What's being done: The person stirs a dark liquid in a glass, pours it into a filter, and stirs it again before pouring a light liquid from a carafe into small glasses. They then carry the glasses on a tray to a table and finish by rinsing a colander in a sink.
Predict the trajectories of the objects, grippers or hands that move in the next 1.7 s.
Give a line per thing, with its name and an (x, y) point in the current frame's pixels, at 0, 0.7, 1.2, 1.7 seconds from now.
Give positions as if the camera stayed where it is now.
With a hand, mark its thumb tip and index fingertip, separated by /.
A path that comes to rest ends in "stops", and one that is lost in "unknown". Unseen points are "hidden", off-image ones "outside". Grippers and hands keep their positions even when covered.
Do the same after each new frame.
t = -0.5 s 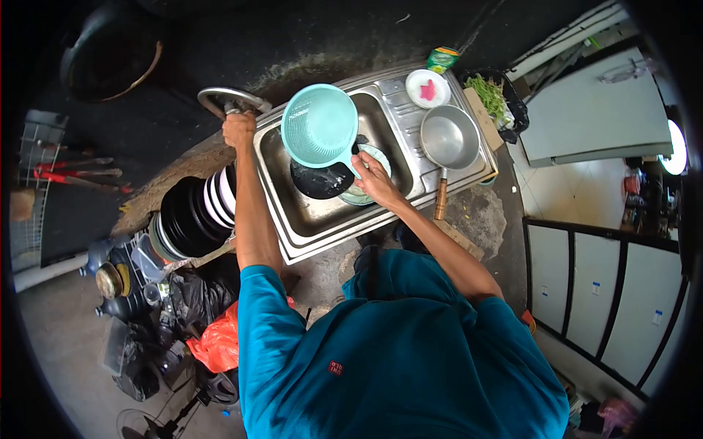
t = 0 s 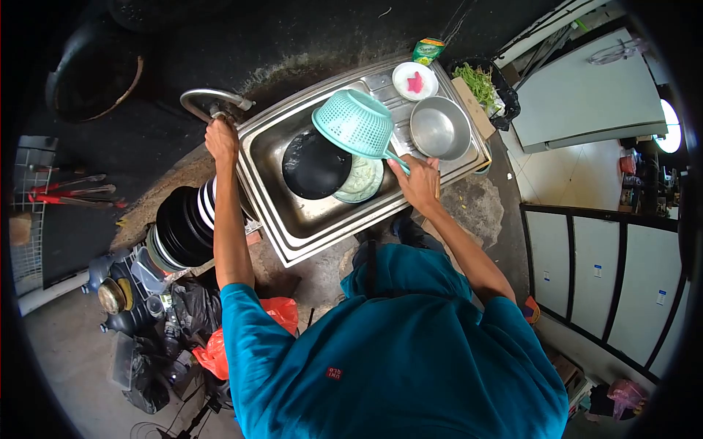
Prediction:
mint green plastic colander: (355, 124) (373, 142) (428, 119) (630, 262)
left hand: (230, 119)/(225, 123) (242, 112)/(226, 109) (334, 169)/(329, 162) (512, 214)/(509, 207)
right hand: (392, 164)/(401, 163) (403, 177)/(404, 181) (440, 178)/(427, 191) (605, 279)/(597, 267)

